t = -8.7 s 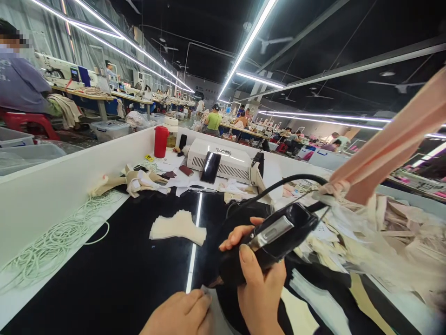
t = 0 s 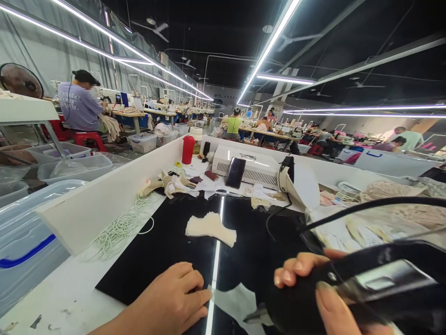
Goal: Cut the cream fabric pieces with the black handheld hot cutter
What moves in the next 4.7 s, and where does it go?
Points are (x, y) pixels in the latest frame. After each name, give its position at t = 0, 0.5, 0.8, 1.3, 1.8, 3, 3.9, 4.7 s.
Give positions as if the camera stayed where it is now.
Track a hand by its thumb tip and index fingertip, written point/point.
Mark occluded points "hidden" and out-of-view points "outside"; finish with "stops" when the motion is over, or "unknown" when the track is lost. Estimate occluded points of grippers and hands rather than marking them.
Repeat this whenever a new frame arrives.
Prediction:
black handheld hot cutter: (362, 288) (275, 243) (275, 243) (279, 250) (273, 252) (357, 288) (305, 258) (305, 269)
translucent gray fabric piece: (237, 303) (228, 302) (229, 301) (226, 304) (225, 306) (240, 310) (236, 309) (232, 317)
left hand: (210, 304)/(213, 299) (213, 301)/(210, 303) (212, 300)/(214, 299) (201, 284)/(207, 296) (197, 286)/(207, 295) outside/(244, 298) outside/(241, 290) outside/(238, 292)
right hand: (313, 269)/(323, 254) (246, 239)/(259, 228) (246, 237)/(260, 228) (250, 246)/(261, 232) (242, 248)/(253, 233) (314, 277)/(316, 255) (275, 251)/(285, 237) (272, 260)/(281, 244)

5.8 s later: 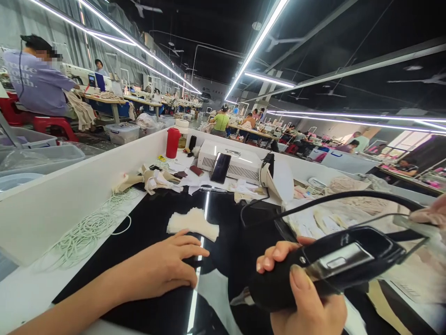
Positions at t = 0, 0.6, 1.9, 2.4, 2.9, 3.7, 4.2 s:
black handheld hot cutter: (326, 266) (305, 262) (311, 286) (324, 288) (335, 289) (315, 277) (313, 275)
translucent gray fabric piece: (215, 291) (212, 290) (210, 303) (211, 303) (222, 294) stops
left hand: (188, 276)/(193, 291) (201, 272)/(214, 267) outside/(235, 294) outside/(235, 296) (208, 302)/(213, 301) (215, 313)/(219, 323) (210, 314)/(217, 321)
right hand: (289, 253)/(298, 242) (271, 254)/(284, 240) (276, 278)/(280, 254) unknown

